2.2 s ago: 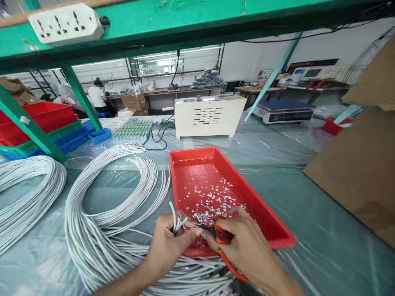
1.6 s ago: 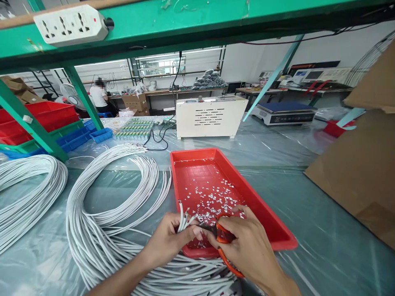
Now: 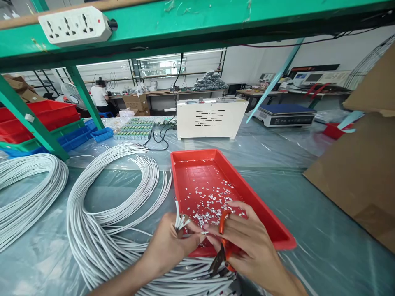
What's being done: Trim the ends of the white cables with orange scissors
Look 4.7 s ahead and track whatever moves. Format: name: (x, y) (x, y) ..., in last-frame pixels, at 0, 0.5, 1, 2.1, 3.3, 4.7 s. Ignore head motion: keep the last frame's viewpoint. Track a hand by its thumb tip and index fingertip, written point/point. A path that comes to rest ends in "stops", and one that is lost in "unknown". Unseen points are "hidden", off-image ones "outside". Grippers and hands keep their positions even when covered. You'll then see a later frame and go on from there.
orange-handled scissors: (222, 247) (224, 251) (230, 232) (232, 222) (223, 234) (223, 235)
small bunch of white cables: (180, 222) (192, 240) (185, 231) (192, 242) (187, 219) (184, 225)
left hand: (207, 235)/(209, 239) (203, 246)/(213, 252) (208, 239)/(212, 242) (221, 265)/(216, 258) (200, 221)/(205, 234) (199, 225)/(203, 230)
right hand: (219, 235)/(207, 237) (228, 253)/(222, 261) (211, 234)/(216, 242) (224, 217)/(231, 231) (208, 225)/(231, 240) (210, 227)/(233, 243)

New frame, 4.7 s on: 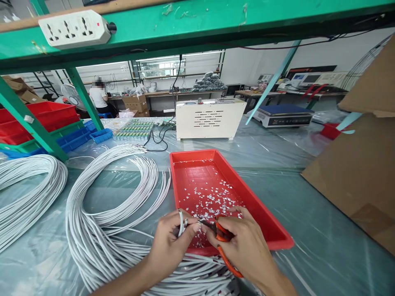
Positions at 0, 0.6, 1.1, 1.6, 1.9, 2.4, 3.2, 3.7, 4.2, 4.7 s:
orange-handled scissors: (221, 234) (219, 238) (223, 247) (224, 249) (233, 237) (228, 231) (227, 226) (235, 229) (236, 234) (242, 239)
small bunch of white cables: (182, 225) (181, 224) (177, 222) (188, 238) (184, 244) (191, 234) (190, 229) (191, 224) (188, 225) (187, 224)
left hand: (198, 224)/(202, 230) (198, 221)/(201, 229) (205, 229)/(207, 235) (205, 237)/(213, 246) (206, 244)/(216, 249) (205, 233)/(212, 247) (207, 231)/(209, 248) (205, 234)/(206, 232) (198, 244)/(190, 240) (196, 241)/(189, 239)
right hand: (209, 227)/(231, 243) (202, 233)/(227, 245) (222, 232)/(211, 233) (224, 243)/(223, 252) (213, 244)/(220, 249) (209, 230)/(215, 240) (222, 223)/(221, 228) (211, 220)/(211, 226) (212, 228)/(209, 234) (215, 240)/(211, 236)

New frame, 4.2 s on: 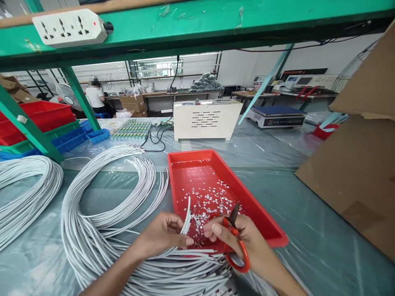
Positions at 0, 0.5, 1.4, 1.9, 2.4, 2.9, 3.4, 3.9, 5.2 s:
orange-handled scissors: (233, 234) (239, 238) (231, 228) (234, 233) (208, 292) (205, 279) (226, 241) (213, 231) (222, 241)
small bunch of white cables: (186, 225) (185, 224) (186, 227) (193, 277) (178, 239) (177, 217) (173, 212) (173, 219) (167, 229)
left hand: (196, 244)/(188, 241) (195, 241)/(187, 239) (198, 242)/(199, 246) (198, 276)/(206, 283) (186, 250)/(185, 252) (187, 227)/(184, 230) (190, 218)/(190, 217) (194, 225)/(194, 227) (188, 228)/(193, 227)
right hand: (210, 228)/(206, 234) (213, 239)/(209, 236) (209, 226)/(207, 232) (210, 230)/(209, 234) (211, 278)/(199, 271) (210, 281)/(202, 276) (209, 226)/(202, 224) (190, 224)/(189, 224) (200, 240)/(215, 248)

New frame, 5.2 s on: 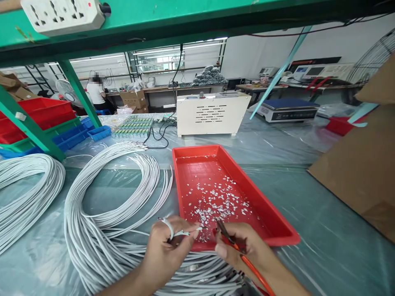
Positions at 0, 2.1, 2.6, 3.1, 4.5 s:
orange-handled scissors: (235, 247) hidden hidden hidden (223, 239)
small bunch of white cables: (173, 233) (160, 221) (159, 218) (162, 219) (169, 242)
left hand: (196, 231)/(201, 231) (178, 217)/(184, 228) (175, 215)/(183, 225) (179, 219)/(186, 229) (196, 237)/(199, 233)

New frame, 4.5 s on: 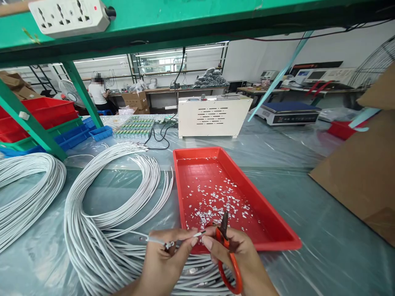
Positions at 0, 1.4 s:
orange-handled scissors: (225, 243) (215, 265)
small bunch of white cables: (170, 244) (168, 230)
left hand: (197, 240)/(200, 236) (194, 230)/(188, 249)
right hand: (201, 237)/(200, 237) (204, 256)/(195, 258)

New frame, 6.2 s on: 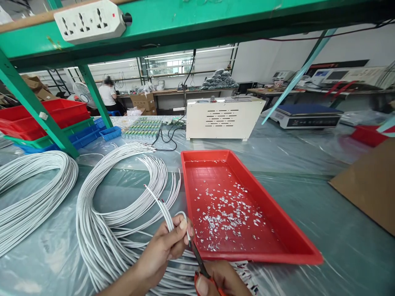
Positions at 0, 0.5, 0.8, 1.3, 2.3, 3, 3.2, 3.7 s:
orange-handled scissors: hidden (229, 262) (224, 254) (223, 254) (224, 264) (236, 253) (241, 224) (222, 273)
small bunch of white cables: (169, 220) (171, 231) (178, 237) (180, 238) (174, 242) (178, 233) (181, 231) (184, 228)
left hand: (189, 220)/(190, 235) (192, 227)/(196, 244) (198, 234)/(203, 253) (199, 239)/(205, 251) (205, 245)/(206, 252) (203, 234)/(199, 251) (202, 230)/(201, 250) (203, 229)/(207, 250)

